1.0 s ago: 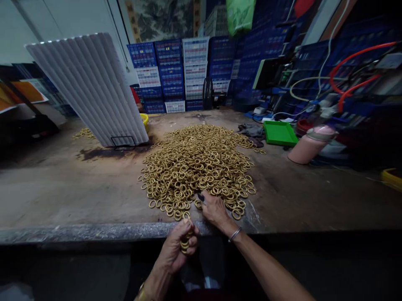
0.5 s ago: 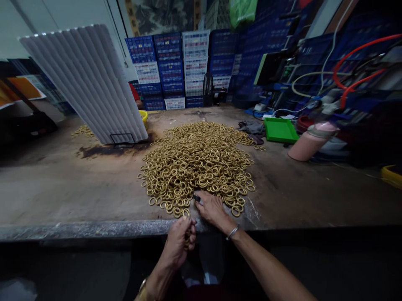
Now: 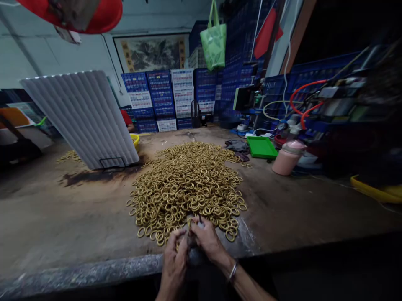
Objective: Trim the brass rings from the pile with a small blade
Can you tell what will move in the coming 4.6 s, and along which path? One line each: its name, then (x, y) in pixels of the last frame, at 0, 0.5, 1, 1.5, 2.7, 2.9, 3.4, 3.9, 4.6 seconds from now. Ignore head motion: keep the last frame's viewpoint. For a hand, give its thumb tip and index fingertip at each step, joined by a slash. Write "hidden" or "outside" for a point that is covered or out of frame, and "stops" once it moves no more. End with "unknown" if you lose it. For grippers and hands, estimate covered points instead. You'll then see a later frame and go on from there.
small dark blade: (201, 222) (202, 226) (199, 230) (199, 230) (201, 228) (199, 230) (198, 233) (198, 241) (199, 236)
brass ring: (191, 224) (190, 229) (188, 232) (188, 236) hidden hidden hidden hidden hidden
brass ring: hidden hidden hidden hidden (188, 241) (188, 241) (186, 245) (186, 242) (188, 250)
left hand: (187, 235)/(187, 232) (188, 233)/(191, 236) (187, 238)/(190, 238) (187, 237)/(188, 242) (187, 242)/(186, 247) (186, 241)/(186, 247) (183, 242)/(182, 248) (184, 245)/(183, 251) (187, 249)/(188, 253)
right hand: (190, 222)/(190, 225) (190, 228)/(192, 233) (190, 229)/(188, 231) (190, 229)/(192, 238) (193, 231)/(193, 241) (189, 236)/(191, 247) (187, 240)/(187, 242) stops

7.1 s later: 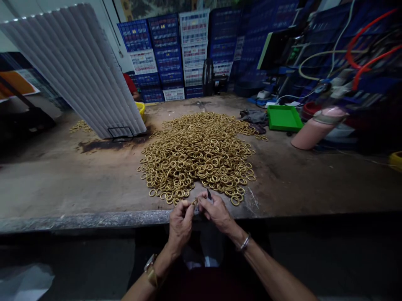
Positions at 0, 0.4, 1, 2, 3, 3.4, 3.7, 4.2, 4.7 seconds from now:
small dark blade: (209, 196) (204, 199) (197, 209) (197, 201) (201, 197) (195, 208) (194, 210) (189, 195) (188, 194)
brass ring: hidden hidden hidden (191, 206) (191, 206) (188, 206) (188, 207) (181, 208) hidden
left hand: (194, 206)/(196, 208) (195, 205)/(197, 211) (194, 206)/(193, 212) (180, 207)/(182, 209) (188, 206)/(190, 216) (186, 206)/(188, 213) (188, 206)/(188, 214) (180, 208)/(184, 212) unknown
right hand: (198, 199)/(197, 201) (195, 200)/(196, 205) (201, 212)/(196, 212) (192, 204)/(191, 203) (193, 200)/(194, 206) (195, 212)/(193, 215) (197, 214)/(193, 217) (190, 199)/(187, 194) (195, 200)/(188, 195)

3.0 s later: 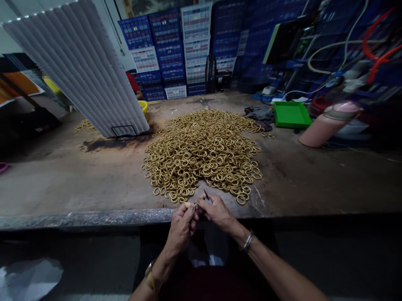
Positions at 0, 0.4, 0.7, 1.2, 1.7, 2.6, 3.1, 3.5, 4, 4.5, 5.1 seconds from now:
small dark blade: (207, 196) (200, 207) (199, 209) (193, 194) (192, 192) (210, 193) (209, 198) (203, 209) (203, 196) (196, 191) (207, 192)
brass ring: (196, 206) (194, 206) (193, 206) (186, 207) hidden hidden hidden hidden hidden hidden hidden
brass ring: hidden hidden hidden hidden hidden (198, 199) (197, 204) (197, 205) (198, 213) hidden hidden
left hand: (193, 206)/(195, 215) (191, 205)/(193, 212) (193, 205)/(193, 214) (185, 207)/(189, 211) unknown
right hand: (198, 200)/(199, 205) (200, 211)/(198, 214) (202, 213)/(198, 216) (195, 198)/(191, 193) (199, 198)/(192, 194) (200, 197)/(200, 200) (199, 199)/(200, 204) (204, 213)/(200, 216) (204, 200)/(201, 197) (198, 194)/(196, 190) (196, 201)/(200, 202)

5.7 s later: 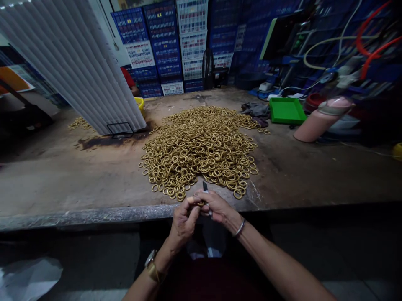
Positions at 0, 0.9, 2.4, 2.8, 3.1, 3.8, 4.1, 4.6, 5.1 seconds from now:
small dark blade: (205, 187) (204, 200) (202, 181) (211, 181) (208, 187) (206, 192) (200, 203) stops
bunch of brass rings: hidden hidden (182, 220) (185, 213) (192, 212) (191, 219) hidden hidden hidden
brass ring: hidden hidden hidden (198, 186) (196, 195) (197, 199) (196, 199) stops
left hand: (199, 206)/(201, 201) (192, 200)/(192, 203) (183, 202)/(187, 206) (185, 195)/(190, 199) (190, 194)/(193, 194) (193, 200)/(193, 206) (193, 202)/(193, 206) (193, 203)/(192, 208) (194, 204)/(191, 209)
right hand: (194, 197)/(200, 199) (199, 199)/(198, 204) (194, 181)/(195, 184) (201, 184)/(203, 189) (199, 191)/(201, 196) (200, 194)/(201, 198) (203, 206)/(201, 209) stops

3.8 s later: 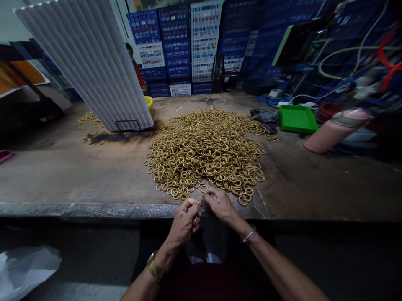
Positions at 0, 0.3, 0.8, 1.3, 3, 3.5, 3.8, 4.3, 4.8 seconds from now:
small dark blade: (211, 195) (204, 206) (203, 206) (204, 205) (211, 190) (210, 191) (210, 191) (215, 194) (205, 204)
right hand: (204, 196)/(205, 200) (207, 210)/(204, 212) (207, 210)/(203, 211) (206, 210)/(202, 213) (201, 194)/(202, 194) unknown

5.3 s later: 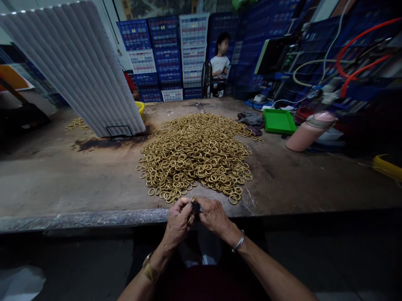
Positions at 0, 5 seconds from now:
small dark blade: (197, 207) (203, 192)
right hand: (202, 210)/(196, 208) (195, 196)/(197, 197)

